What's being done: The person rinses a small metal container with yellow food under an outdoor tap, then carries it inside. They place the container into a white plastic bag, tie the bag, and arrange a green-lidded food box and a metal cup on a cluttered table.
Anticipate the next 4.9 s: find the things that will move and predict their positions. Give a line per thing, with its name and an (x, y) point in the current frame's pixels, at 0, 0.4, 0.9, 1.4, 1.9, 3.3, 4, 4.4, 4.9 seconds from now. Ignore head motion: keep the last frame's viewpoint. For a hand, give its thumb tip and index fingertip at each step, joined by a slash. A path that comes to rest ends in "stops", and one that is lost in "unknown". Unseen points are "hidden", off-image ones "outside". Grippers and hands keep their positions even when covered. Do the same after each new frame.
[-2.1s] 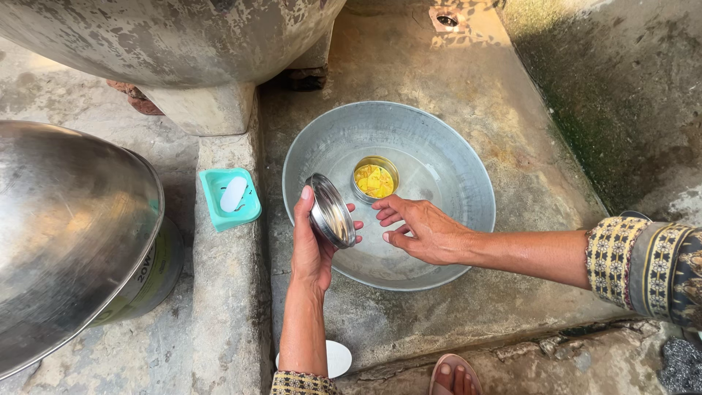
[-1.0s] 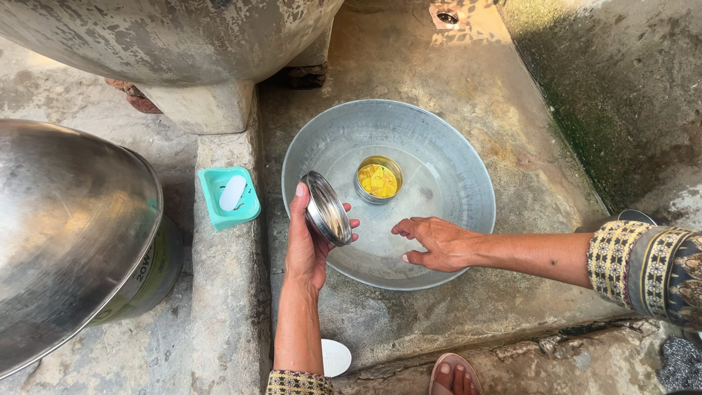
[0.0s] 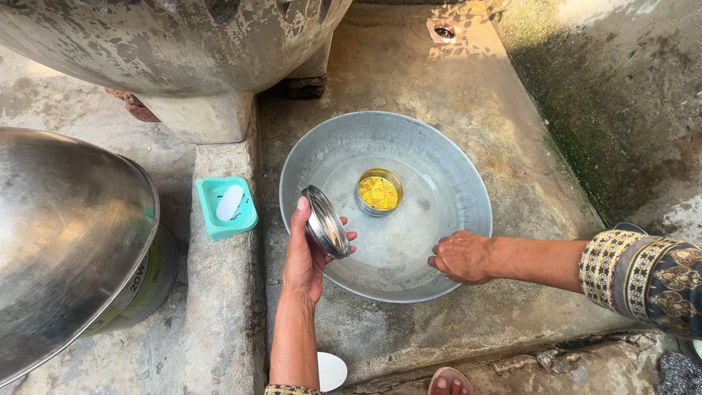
round steel lid: (326, 222) (323, 221) (328, 221) (327, 219) (323, 228) (338, 231) (341, 231) stops
left hand: (300, 203)/(327, 204) (298, 203)/(327, 205) (306, 203)/(329, 207) (304, 200)/(330, 208) (301, 209)/(325, 217) (318, 213)/(341, 220) (324, 212)/(344, 220) stops
right hand: (449, 275)/(439, 261) (449, 271)/(440, 258) (449, 240)/(440, 224) (416, 224)/(409, 198) (395, 229)/(400, 218) (394, 233)/(400, 223) (388, 231)/(394, 222) (389, 228)/(393, 218) (393, 234)/(399, 224)

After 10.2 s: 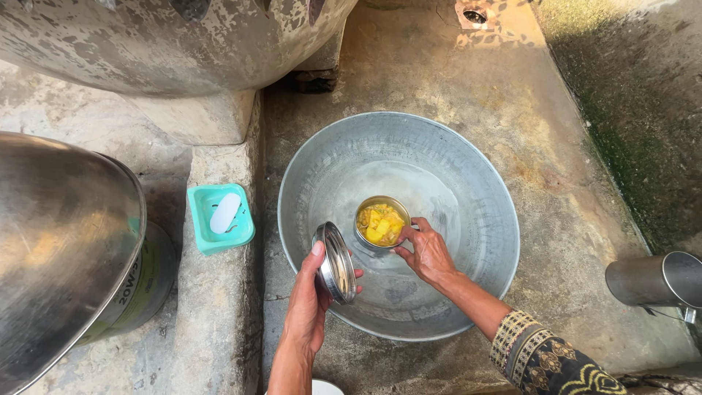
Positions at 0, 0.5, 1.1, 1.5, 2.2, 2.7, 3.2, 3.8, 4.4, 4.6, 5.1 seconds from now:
small round metal container with yellow food: (382, 223) (383, 218) (388, 221) (385, 222) (388, 221) (380, 225) (388, 218) (372, 246) (379, 271) (388, 276) (407, 285)
round steel lid: (335, 263) (337, 262) (334, 265) (330, 264) (331, 264) (328, 263) (328, 264) (305, 272) (316, 285) (322, 286) (346, 279)
left hand: (316, 245)/(341, 247) (318, 246)/(340, 247) (316, 246)/(340, 247) (312, 246)/(337, 246) (313, 249)/(337, 248) (311, 247)/(331, 247) (311, 249)/(335, 250) (261, 267)/(305, 247) (261, 287)/(319, 247) (268, 291)/(326, 249) (329, 265)/(364, 246)
right hand: (397, 252)/(401, 239) (397, 247)/(402, 236) (402, 247)/(409, 237) (399, 249)/(405, 239) (402, 249)/(409, 238) (397, 254)/(402, 242) (403, 245)/(408, 235) (400, 280)/(409, 265) (405, 318)/(418, 278) (398, 326)/(447, 221) (400, 341)/(426, 234)

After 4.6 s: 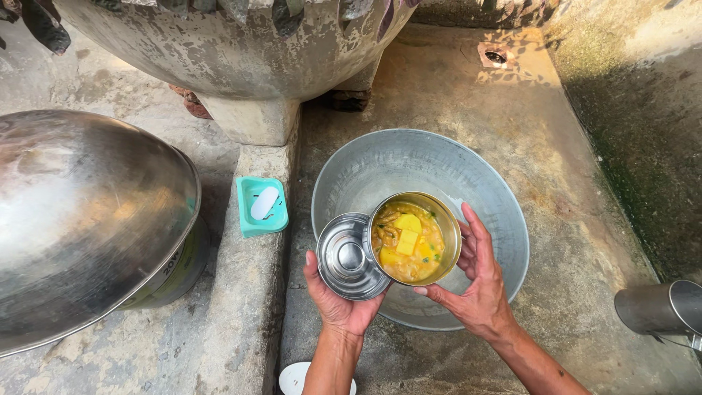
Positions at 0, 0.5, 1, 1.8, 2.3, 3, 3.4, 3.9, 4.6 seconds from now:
small round metal container with yellow food: (414, 239) (438, 248) (449, 237) (424, 225) (421, 218) (442, 229) stops
round steel lid: (350, 257) (371, 253) (372, 245) (355, 256) (355, 257) (326, 305) (333, 319) (343, 307) (347, 299)
left hand: (306, 253)/(355, 229) (360, 235)/(388, 229) (360, 229)/(385, 227) (354, 236)/(356, 240) (352, 237)/(360, 244) (341, 315)/(343, 272) (349, 343)/(347, 289) (369, 304)/(358, 275) (371, 297)/(356, 269)
right hand: (415, 291)/(463, 207) (416, 306)/(444, 222) (438, 290)/(450, 234) (440, 223)/(436, 223) (433, 224)/(436, 229) (428, 312)/(416, 331) (389, 369)/(381, 359) (391, 368)/(380, 353) (393, 364)/(383, 348)

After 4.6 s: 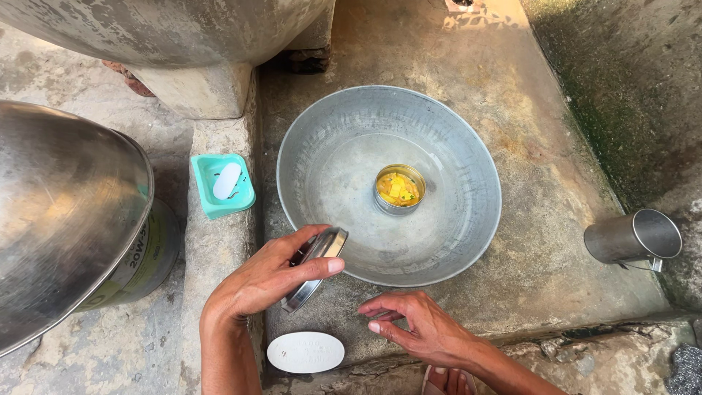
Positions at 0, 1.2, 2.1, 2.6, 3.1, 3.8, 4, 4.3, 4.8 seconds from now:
round steel lid: (316, 269) (332, 268) (329, 261) (329, 261) (328, 260) (322, 243) stops
left hand: (337, 264)/(324, 237) (355, 259)/(335, 240) (353, 253)/(335, 228) (349, 254)/(335, 226) (348, 253)/(335, 224) (336, 235)/(335, 207) (337, 235)/(334, 207) (335, 235)/(334, 206) (330, 230)/(330, 206)
right hand: (369, 325)/(359, 311) (377, 313)/(369, 287) (378, 314)/(369, 292) (379, 317)/(367, 293) (379, 317)/(369, 295) stops

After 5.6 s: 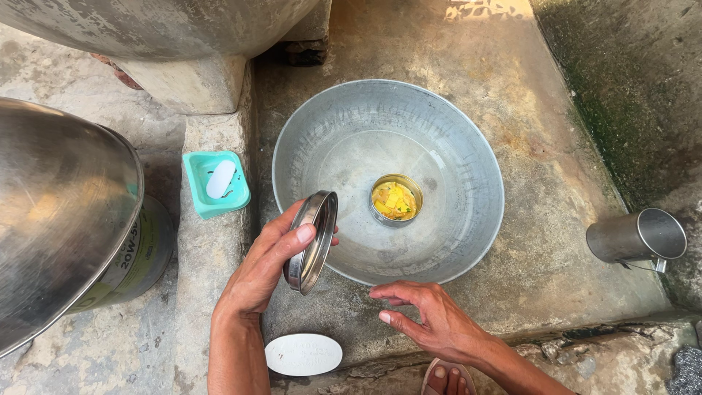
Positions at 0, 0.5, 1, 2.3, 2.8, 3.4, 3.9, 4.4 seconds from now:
small round metal container with yellow food: (395, 200) (395, 200) (395, 200) (395, 200) (393, 199) (358, 183) (205, 280) (194, 275)
round steel lid: (311, 241) (312, 242) (306, 240) (309, 234) (315, 240) (171, 251) (148, 288) (196, 265)
left hand: (310, 227)/(324, 204) (310, 228)/(328, 207) (300, 223)/(321, 209) (301, 216)/(327, 210) (314, 221)/(331, 214) (163, 241)/(180, 211) (181, 281)/(106, 271) (238, 271)/(160, 241)
right hand: (381, 318)/(372, 296) (386, 311)/(376, 288) (449, 260)/(439, 247) (480, 218)/(478, 204) (418, 197)/(425, 191) (413, 178)/(409, 162) (251, 246)/(242, 240) (235, 255)/(234, 261)

